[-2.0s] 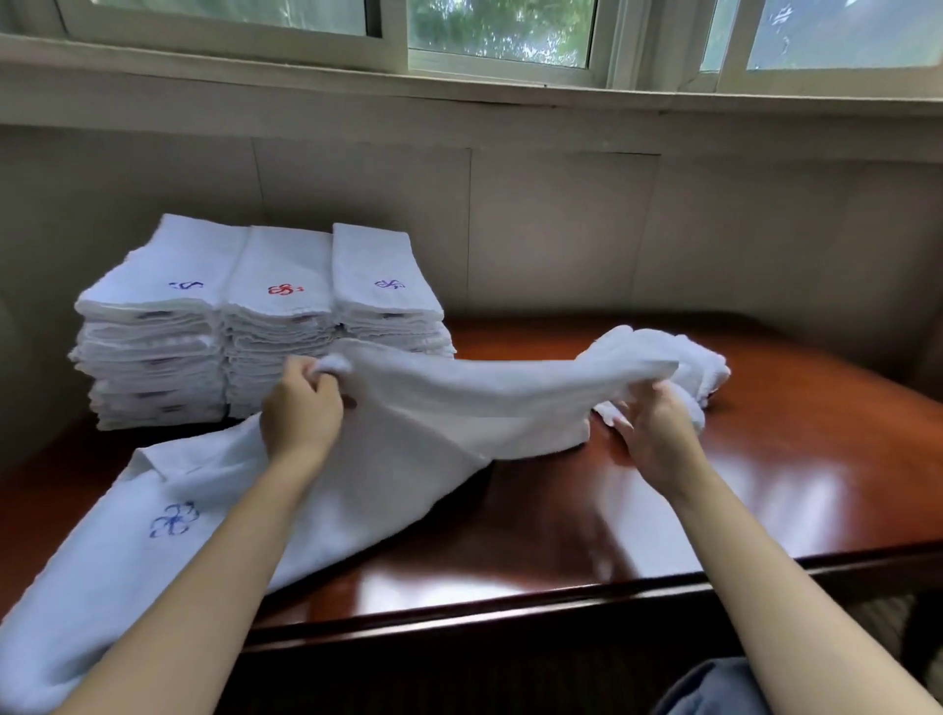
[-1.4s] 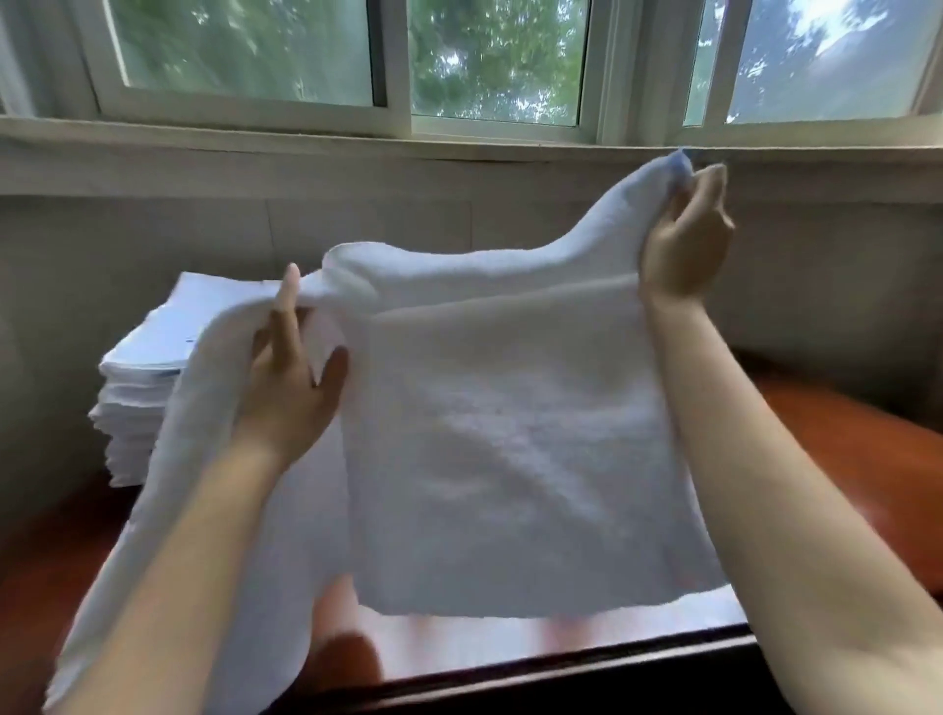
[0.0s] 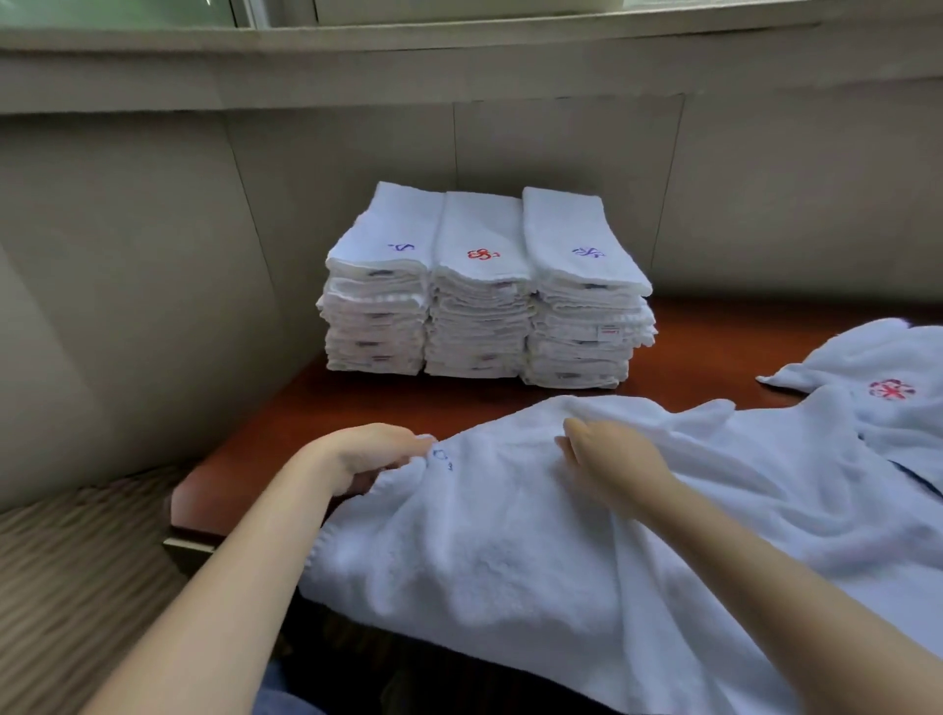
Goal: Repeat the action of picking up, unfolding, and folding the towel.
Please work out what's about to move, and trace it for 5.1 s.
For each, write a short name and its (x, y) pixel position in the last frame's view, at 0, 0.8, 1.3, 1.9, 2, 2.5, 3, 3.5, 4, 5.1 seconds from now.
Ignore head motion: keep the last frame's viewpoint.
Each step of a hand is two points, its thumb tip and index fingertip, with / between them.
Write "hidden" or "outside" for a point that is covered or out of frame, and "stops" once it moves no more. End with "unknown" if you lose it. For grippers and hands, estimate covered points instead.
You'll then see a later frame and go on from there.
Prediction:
white towel with blue flower emblem: (648, 538) (639, 515) (606, 510) (543, 519) (552, 527) (546, 532) (567, 461) (557, 480) (565, 484) (551, 480)
left hand: (437, 442)/(430, 467) (507, 427)/(475, 468) (344, 306)/(355, 332) (400, 416)/(391, 420) (389, 410)/(376, 414) (367, 428)/(366, 426) (377, 366)/(370, 371) (330, 426)/(325, 406) (328, 439)/(305, 417) (319, 446)/(308, 419)
right hand: (553, 433)/(577, 442) (562, 382)/(579, 385) (566, 432)/(564, 387) (682, 426)/(689, 438) (702, 418)/(717, 442) (704, 446)/(700, 436) (765, 379)/(752, 372) (778, 442)/(756, 441) (749, 448)/(748, 430) (569, 447)/(549, 420)

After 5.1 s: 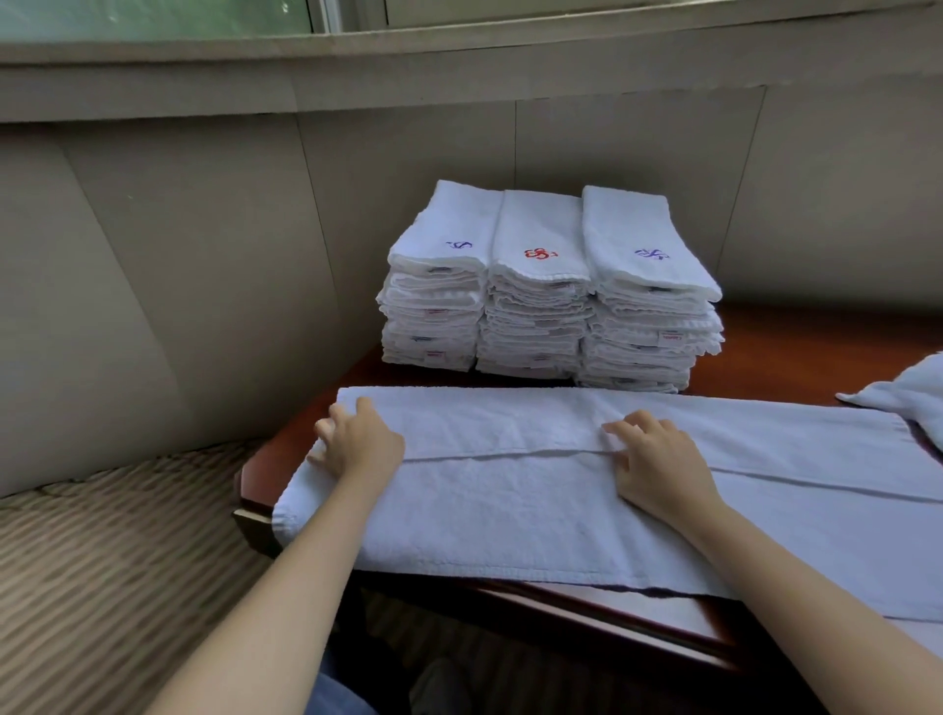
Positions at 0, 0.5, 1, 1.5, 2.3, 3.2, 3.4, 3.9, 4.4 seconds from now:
white towel with blue flower emblem: (604, 486) (600, 488) (587, 486) (596, 498) (596, 498) (610, 496) (610, 466) (584, 434) (585, 437)
left hand: (374, 434)/(365, 408) (349, 410)/(329, 393) (349, 420)/(345, 414) (473, 419)/(456, 395) (756, 510)/(736, 455) (500, 556)/(505, 542) (379, 477)/(396, 481) (354, 374)/(349, 389) (366, 363)/(354, 365)
right hand: (623, 454)/(603, 425) (602, 439)/(588, 426) (583, 451)/(567, 425) (578, 489)/(564, 451) (919, 497)/(923, 478) (639, 575)/(619, 555) (668, 500)/(662, 501) (676, 412)/(673, 407) (654, 397)/(673, 403)

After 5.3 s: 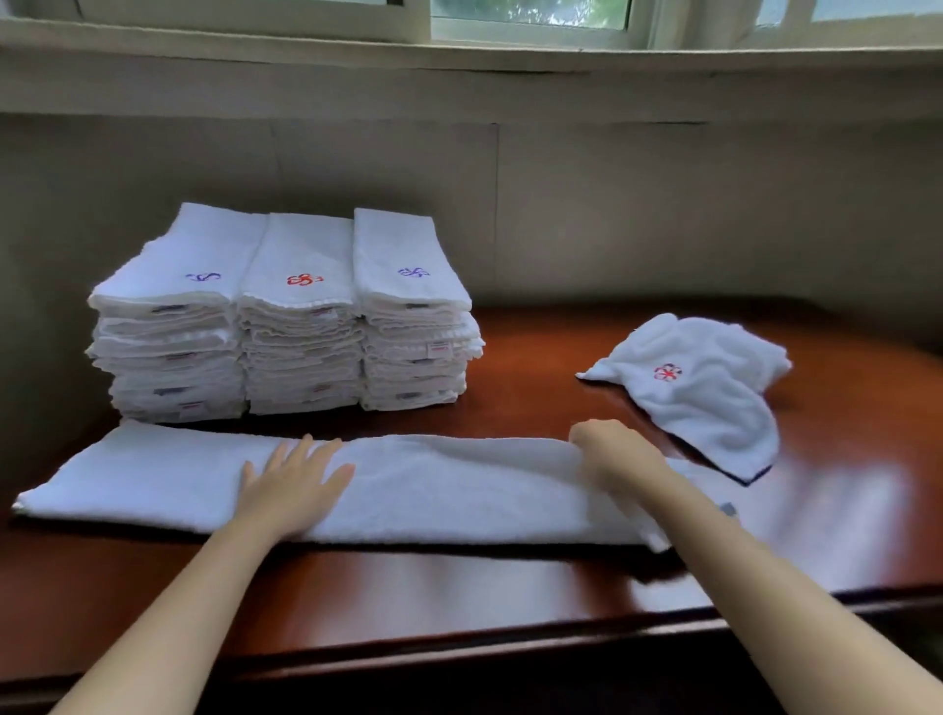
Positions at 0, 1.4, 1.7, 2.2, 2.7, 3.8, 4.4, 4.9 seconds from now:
white towel with blue flower emblem: (398, 489) (395, 496) (395, 496) (428, 493) (398, 498) (567, 494) (553, 496) (521, 498)
left hand: (345, 462)/(338, 436) (485, 516)/(479, 459) (451, 493)/(454, 450) (138, 492)/(76, 503) (266, 413)/(261, 388) (462, 466)/(403, 442) (451, 492)/(432, 457) (395, 448)/(353, 415)
right hand: (597, 457)/(585, 460) (531, 466)/(543, 440) (484, 474)/(492, 470) (324, 498)/(333, 457) (431, 365)/(394, 392) (696, 485)/(692, 484) (576, 457)/(571, 424) (545, 471)/(543, 451)

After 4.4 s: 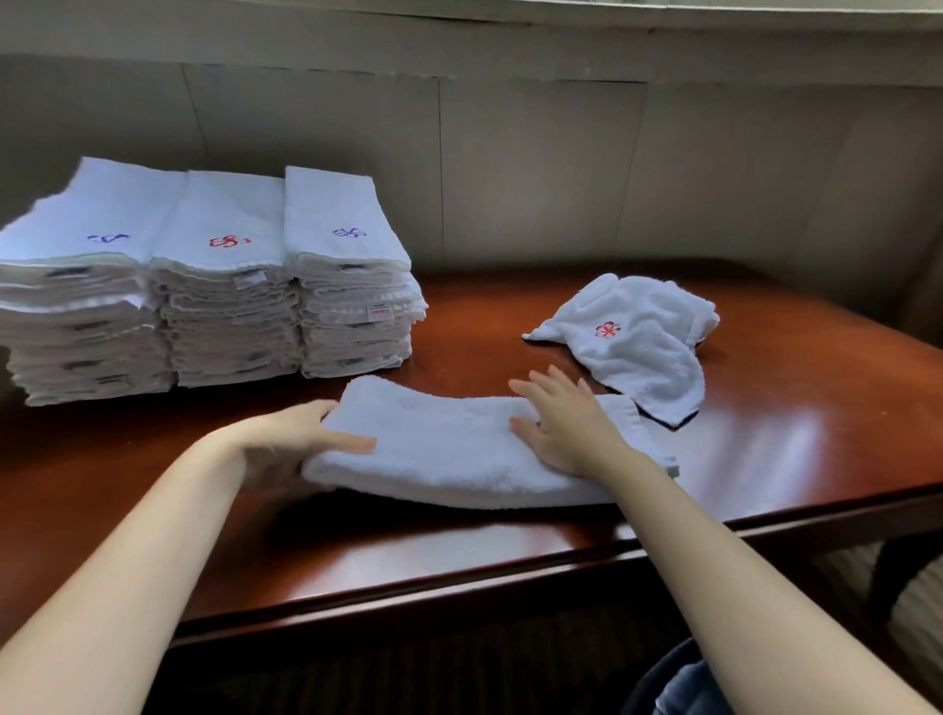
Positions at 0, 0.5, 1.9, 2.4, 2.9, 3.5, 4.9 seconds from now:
white towel with blue flower emblem: (486, 445) (458, 450) (413, 473) (267, 272) (221, 206) (230, 211) (232, 213)
left hand: (388, 450)/(372, 419) (335, 413)/(290, 381) (372, 470)/(395, 386) (206, 259)/(233, 160) (198, 215)/(180, 197) (172, 218)/(190, 203) (266, 298)/(235, 256)
right hand: (514, 411)/(512, 380) (485, 425)/(484, 408) (453, 448)/(425, 379) (337, 251)/(291, 146) (271, 224)/(273, 216) (276, 225)/(272, 218) (356, 314)/(359, 286)

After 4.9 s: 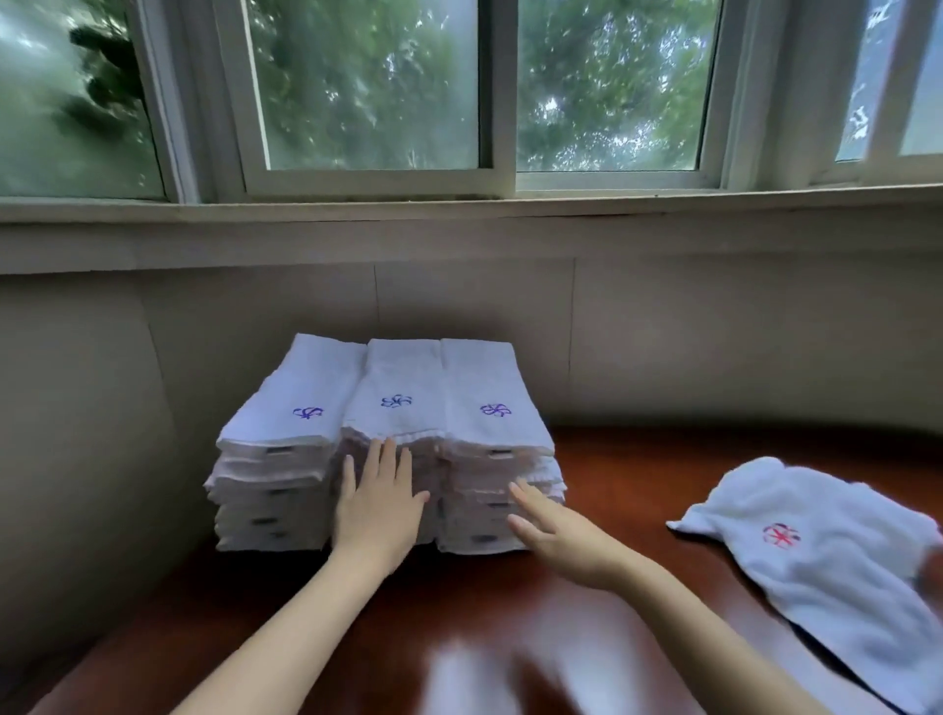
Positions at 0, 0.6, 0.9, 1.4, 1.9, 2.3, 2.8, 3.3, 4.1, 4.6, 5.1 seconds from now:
white towel with red flower emblem: (832, 560) (832, 560) (834, 550) (832, 561) (692, 623) (620, 633) (614, 663) outside outside outside outside
left hand: (423, 483)/(402, 439) (735, 641)/(715, 586) (774, 631)/(794, 617) (750, 639)/(738, 630) (485, 697)/(490, 693) (431, 633)/(424, 628) (461, 700)/(458, 684) (432, 648)/(406, 608) (414, 656)/(454, 567) (541, 694)/(541, 596) (482, 703)/(489, 663)
right hand: (507, 514)/(508, 477) (843, 620)/(826, 588) (863, 651)/(845, 640) (760, 628)/(785, 642) (689, 650)/(690, 672) (686, 655)/(690, 604) (691, 628)/(690, 612) (648, 620)/(712, 683) (633, 711)/(602, 629) (681, 576)/(696, 575) outside

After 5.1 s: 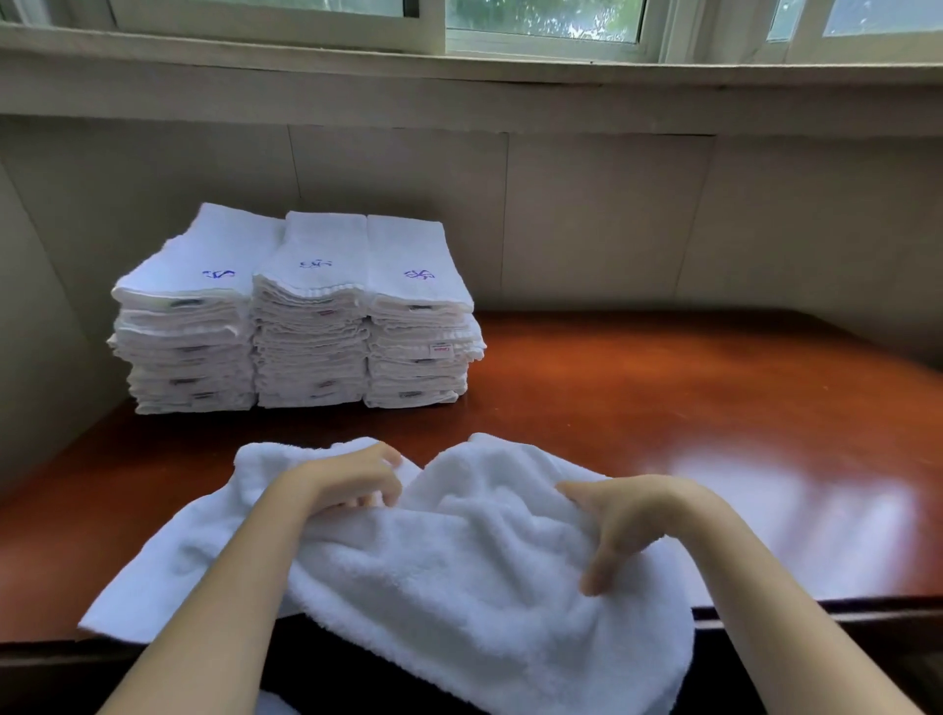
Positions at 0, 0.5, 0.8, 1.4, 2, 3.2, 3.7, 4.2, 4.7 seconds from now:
white towel with red flower emblem: (457, 560) (479, 462) (461, 342) (509, 435) (490, 482) (529, 514) (554, 519) (536, 517) (495, 519)
left hand: (398, 500)/(407, 477) (340, 370)/(336, 375) (313, 248)/(322, 255) (285, 456)/(290, 453) (396, 497)/(401, 464) (571, 400)/(541, 406) (560, 394)/(532, 391) (541, 457)/(545, 434) (260, 476)/(274, 454)
right hand: (578, 590)/(555, 501) (605, 424)/(620, 428) (658, 265)/(646, 257) (588, 476)/(587, 474) (542, 485)/(552, 457) (721, 468)/(771, 450) (661, 450)/(683, 429) (677, 459)/(691, 442) (460, 461)/(460, 443)

